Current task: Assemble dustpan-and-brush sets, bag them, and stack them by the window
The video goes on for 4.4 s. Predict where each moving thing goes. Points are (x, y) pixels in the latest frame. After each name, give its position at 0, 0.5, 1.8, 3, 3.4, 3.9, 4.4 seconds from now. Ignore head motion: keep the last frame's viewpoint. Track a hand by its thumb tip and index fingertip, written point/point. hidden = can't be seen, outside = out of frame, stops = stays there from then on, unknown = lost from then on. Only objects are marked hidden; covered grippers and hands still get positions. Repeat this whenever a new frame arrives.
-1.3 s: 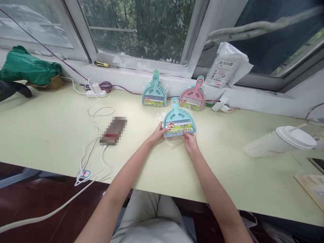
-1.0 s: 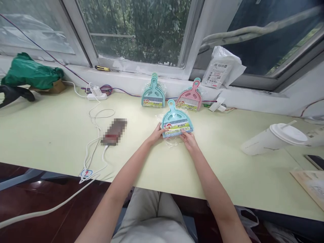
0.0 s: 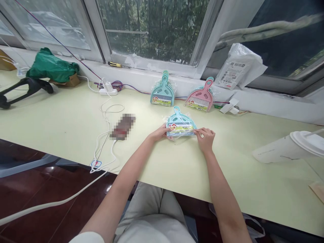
bagged blue dustpan-and-brush set: (180, 124) (184, 124) (199, 98) (200, 97) stops
light blue dustpan: (163, 93) (163, 93) (163, 93) (163, 93) (163, 93) (163, 93) (173, 103)
light blue hand brush: (163, 92) (163, 92) (163, 92) (163, 92) (163, 92) (163, 92) (173, 101)
colorful paper label: (162, 101) (162, 101) (162, 101) (162, 101) (162, 101) (163, 102) (173, 111)
clear plastic bag: (163, 93) (163, 93) (163, 93) (163, 93) (163, 93) (163, 93) (173, 104)
left hand: (174, 131)/(174, 125) (176, 130)/(168, 117) (186, 104)/(184, 96) (163, 102)/(158, 93) (150, 99)/(146, 96) (156, 98)/(152, 97) (162, 103)/(162, 102)
right hand: (195, 131)/(193, 131) (196, 131)/(198, 126) unknown

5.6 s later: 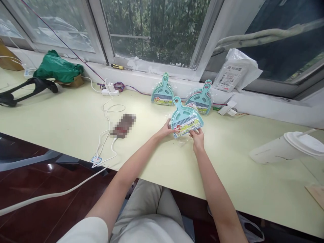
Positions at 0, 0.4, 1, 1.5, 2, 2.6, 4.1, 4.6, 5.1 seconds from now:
light blue dustpan: (186, 120) (182, 123) (183, 124) (181, 122) (171, 122) (176, 127) (164, 127) (181, 134) (178, 134)
light blue hand brush: (184, 117) (180, 120) (182, 121) (179, 120) (170, 122) (175, 128) (187, 134) (179, 136) (175, 136)
colorful paper label: (187, 126) (184, 128) (186, 129) (185, 126) (216, 130) (222, 140) stops
clear plastic bag: (185, 121) (177, 120) (140, 105) (137, 106) stops
left hand: (179, 129)/(177, 119) (166, 115)/(169, 119) (129, 100)/(124, 101) (175, 124)/(171, 117) (161, 117)/(163, 116) (172, 121)/(177, 116) (155, 121)/(155, 122) (166, 124)/(170, 123) (169, 127)/(168, 129)
right hand: (190, 129)/(194, 126) (187, 130)/(190, 125) (189, 131)/(191, 127) (194, 127)/(191, 124) (208, 128)/(206, 130) (180, 121)/(180, 123) (185, 126)/(187, 126) (174, 129)/(177, 128) (172, 128)/(174, 128)

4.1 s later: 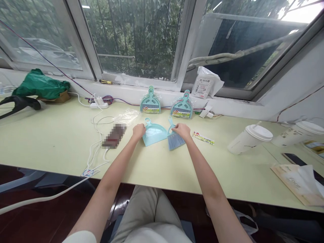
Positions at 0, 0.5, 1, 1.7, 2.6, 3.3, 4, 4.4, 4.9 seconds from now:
light blue dustpan: (154, 134) (170, 138) (168, 138) (162, 128) (160, 128) (164, 128) (169, 129) (166, 135) (162, 135)
light blue hand brush: (175, 137) (169, 140) (165, 140) (161, 128) (158, 128) (163, 125) (166, 127) (163, 134) (160, 134)
colorful paper label: (204, 138) (204, 138) (204, 138) (204, 138) (178, 130) (167, 131) (171, 132) (169, 135) (165, 136)
clear plastic bag: (129, 115) (129, 115) (129, 115) (129, 115) (129, 115) (129, 115) (137, 120) (143, 123) (144, 120)
left hand: (146, 129)/(145, 130) (155, 131)/(159, 129) (159, 133)/(158, 135) (159, 129)/(156, 125) (156, 128)/(155, 126) (163, 133)/(159, 126) (147, 129)/(150, 127) (145, 129)/(144, 125) (146, 127)/(148, 126)
right hand: (172, 130)/(175, 130) (164, 134)/(166, 133) (162, 133)/(164, 133) (184, 125)/(185, 122) (180, 130)/(180, 128) (170, 130)/(178, 126) (173, 132)/(176, 130) (172, 135)/(173, 131) (168, 135)/(170, 132)

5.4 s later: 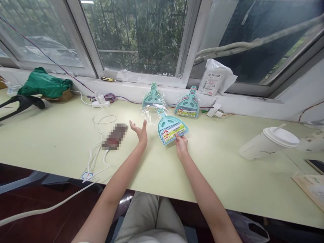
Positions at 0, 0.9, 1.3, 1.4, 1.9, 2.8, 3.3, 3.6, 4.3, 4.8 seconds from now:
light blue dustpan: (171, 128) (168, 130) (169, 128) (169, 128) (172, 127) (168, 129) (172, 128) (171, 127) (164, 132) (168, 128)
light blue hand brush: (170, 126) (166, 127) (167, 125) (167, 125) (171, 125) (166, 126) (170, 124) (169, 124) (160, 129) (166, 124)
clear plastic bag: (157, 113) (156, 119) (158, 119) (158, 118) (164, 122) (159, 123) (166, 121) (166, 121) (158, 129) (163, 126)
left hand: (146, 121)/(136, 118) (156, 127)/(156, 121) (161, 129)/(161, 124) (162, 130)/(162, 125) (168, 133)/(168, 127) (163, 130)/(164, 130) (165, 134)/(170, 128) (167, 134)/(172, 129) (167, 135)/(171, 133) (167, 133)/(166, 125)
right hand: (175, 133)/(177, 132) (173, 133)/(175, 131) (173, 132)/(176, 131) (174, 132)/(176, 131) (176, 132)/(179, 131) (171, 133)/(174, 130) (175, 132)/(178, 130) (175, 132)/(178, 130) (168, 134)/(170, 132) (174, 132)/(175, 131)

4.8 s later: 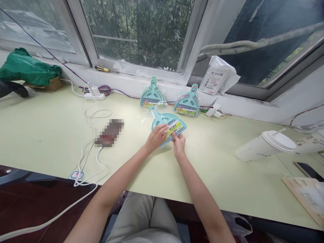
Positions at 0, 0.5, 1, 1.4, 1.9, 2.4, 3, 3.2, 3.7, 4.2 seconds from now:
light blue dustpan: (168, 127) (177, 123) (180, 123) (177, 122) (171, 122) (162, 124) (168, 128) (177, 124) (179, 118) (187, 102)
light blue hand brush: (166, 123) (176, 121) (179, 119) (176, 118) (171, 120) (161, 122) (168, 125) (177, 121) (180, 116) (187, 101)
colorful paper label: (173, 128) (179, 129) (181, 128) (178, 128) (172, 128) (162, 128) (167, 134) (175, 129) (177, 124) (185, 109)
clear plastic bag: (163, 124) (176, 122) (179, 122) (176, 122) (170, 124) (162, 124) (168, 128) (177, 124) (179, 118) (187, 102)
left hand: (166, 132)/(165, 124) (170, 129)/(167, 125) (172, 132)/(171, 127) (169, 130)/(168, 124) (165, 131)/(162, 123) (156, 129)/(158, 127) (163, 134)/(161, 125) (166, 138)/(164, 121) (167, 122)/(162, 112) (175, 108)/(175, 101)
right hand: (173, 131)/(174, 131) (181, 130)/(182, 128) (183, 129)/(184, 127) (179, 130)/(181, 127) (176, 131)/(174, 132) (178, 132)/(176, 132) (179, 133)/(181, 128) (184, 132)/(186, 129) (187, 128)/(190, 124) (194, 112)/(199, 107)

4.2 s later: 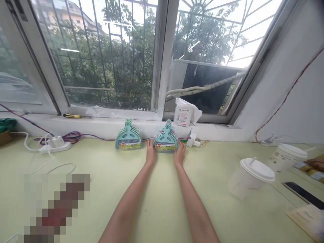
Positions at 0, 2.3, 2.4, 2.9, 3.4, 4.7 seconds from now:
blue dustpan-and-brush set: (129, 138) (138, 144) (134, 145) (139, 172) (148, 178) (153, 178)
clear plastic bag: (129, 138) (138, 144) (134, 145) (139, 172) (148, 178) hidden
left hand: (156, 147)/(154, 139) (126, 148)/(125, 145) (125, 153)/(125, 150) (137, 189)/(129, 176) (139, 201)/(142, 181) unknown
right hand: (175, 148)/(178, 142) (133, 192)/(131, 180) (134, 193)/(129, 183) (150, 186)/(147, 184) (158, 182)/(162, 176) (161, 180)/(164, 176)

